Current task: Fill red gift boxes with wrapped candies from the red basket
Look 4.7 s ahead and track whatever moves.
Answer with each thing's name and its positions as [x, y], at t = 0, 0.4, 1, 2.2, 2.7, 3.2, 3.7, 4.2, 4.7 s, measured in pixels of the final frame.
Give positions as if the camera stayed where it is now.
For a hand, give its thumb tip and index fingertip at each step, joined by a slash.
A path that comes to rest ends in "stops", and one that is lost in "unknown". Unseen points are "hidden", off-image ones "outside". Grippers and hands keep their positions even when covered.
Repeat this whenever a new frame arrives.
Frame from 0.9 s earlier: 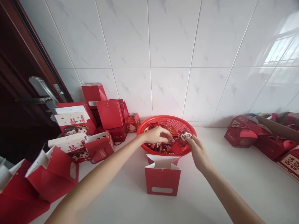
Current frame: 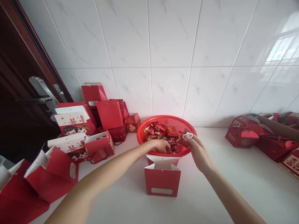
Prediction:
handful of wrapped candies: [186, 137] [186, 137] [185, 137] [178, 131] [179, 132] [178, 132] [180, 131] stops
left hand: [165, 156]/[167, 154] [170, 143]/[172, 137] [168, 138]/[167, 124] [163, 151]/[164, 148] [163, 158]/[167, 146] [162, 156]/[166, 151] [166, 138]/[171, 138] [166, 133]/[168, 127] [171, 151]/[172, 149]
right hand: [185, 135]/[181, 134] [185, 135]/[181, 133] [184, 135]/[179, 134] [175, 128]/[176, 129] [176, 128]/[176, 129] [175, 128]/[176, 129] [178, 127]/[178, 129] [181, 127]/[181, 127] [182, 126]/[181, 128]

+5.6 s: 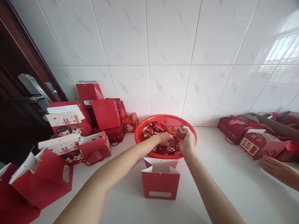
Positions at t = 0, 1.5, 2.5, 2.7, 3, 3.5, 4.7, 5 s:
left hand: [167, 145]/[171, 144] [174, 128]/[174, 126] [151, 146]/[159, 141] [152, 140]/[161, 137] [149, 136]/[155, 138] [155, 158]/[154, 155] [164, 131]/[164, 130] [161, 135]/[165, 128]
right hand: [182, 127]/[182, 128] [173, 126]/[177, 126] stops

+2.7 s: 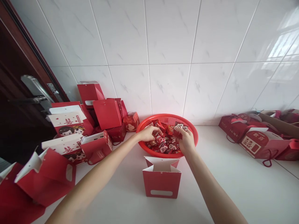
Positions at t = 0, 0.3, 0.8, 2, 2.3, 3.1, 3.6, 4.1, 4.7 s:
handful of wrapped candies: [180, 129] [180, 129] [180, 130] [180, 130] [180, 130] [180, 129] [178, 129] [175, 132] [175, 133]
left hand: [153, 140]/[161, 136] [150, 136]/[156, 138] [156, 158]/[155, 154] [165, 130]/[165, 129] [162, 134]/[166, 128] [167, 130]/[164, 128] [164, 126]/[164, 127] [161, 123]/[160, 122] [167, 130]/[167, 129]
right hand: [175, 127]/[178, 127] [174, 127]/[178, 128] [175, 127]/[178, 128] [174, 127]/[178, 127] [174, 127]/[178, 127] [174, 127]/[177, 127] [171, 127]/[174, 127] [167, 127]/[171, 134] [165, 132]/[171, 130]

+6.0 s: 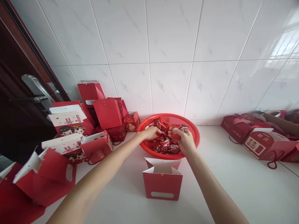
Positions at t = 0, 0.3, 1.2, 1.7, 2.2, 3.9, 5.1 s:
handful of wrapped candies: [179, 131] [179, 132] [179, 132] [179, 132] [185, 132] [184, 132] [189, 131]
left hand: [154, 137]/[161, 138] [153, 139]/[161, 137] [168, 130]/[167, 135] [169, 126]/[171, 127] [173, 125]/[175, 124] [162, 149]/[164, 145] [174, 146]/[176, 144]
right hand: [172, 129]/[174, 128] [172, 129]/[175, 129] [173, 129]/[175, 128] [172, 128]/[176, 128] [177, 125]/[181, 126] [179, 129]/[183, 129] [187, 128]/[191, 128]

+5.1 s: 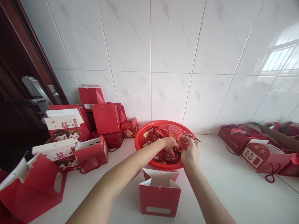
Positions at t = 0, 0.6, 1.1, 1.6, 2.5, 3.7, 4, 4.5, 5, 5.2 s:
handful of wrapped candies: [188, 141] [189, 142] [188, 142] [188, 142] [179, 139] stops
left hand: [172, 155]/[175, 154] [171, 151]/[174, 143] [175, 153]/[179, 151] [182, 153]/[184, 155] [171, 138]/[174, 142] [164, 134]/[165, 140] [164, 137]/[168, 136] [168, 140]/[168, 132] [165, 137]/[166, 133] [158, 136]/[165, 130]
right hand: [186, 137]/[190, 138] [188, 137]/[191, 139] [187, 137]/[189, 138] [184, 136]/[187, 138] [170, 137]/[172, 132] [168, 141]/[169, 139] [167, 139]/[170, 140] [163, 144]/[168, 137] [162, 144]/[167, 138] [167, 138]/[170, 138]

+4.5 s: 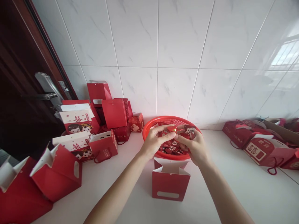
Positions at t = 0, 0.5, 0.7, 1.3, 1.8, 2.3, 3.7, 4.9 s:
handful of wrapped candies: [186, 133] [186, 134] [188, 133] [190, 133] [197, 132] [198, 133] [193, 150] [185, 154]
red printed candy packet: hidden hidden [167, 136] [170, 133] [175, 132] [172, 135] [172, 156] [167, 164]
left hand: [176, 132]/[176, 125] [173, 130]/[174, 126] [167, 128]/[173, 123] [172, 135]/[167, 122] [171, 128]/[170, 127] [169, 131]/[169, 131] [164, 165]/[170, 159] [163, 169]/[170, 154]
right hand: [173, 135]/[176, 130] [172, 136]/[175, 130] [177, 130]/[178, 131] [178, 131]/[187, 139] [184, 127]/[189, 135] [182, 133]/[189, 134] [179, 156]/[180, 157] [173, 159]/[172, 160]

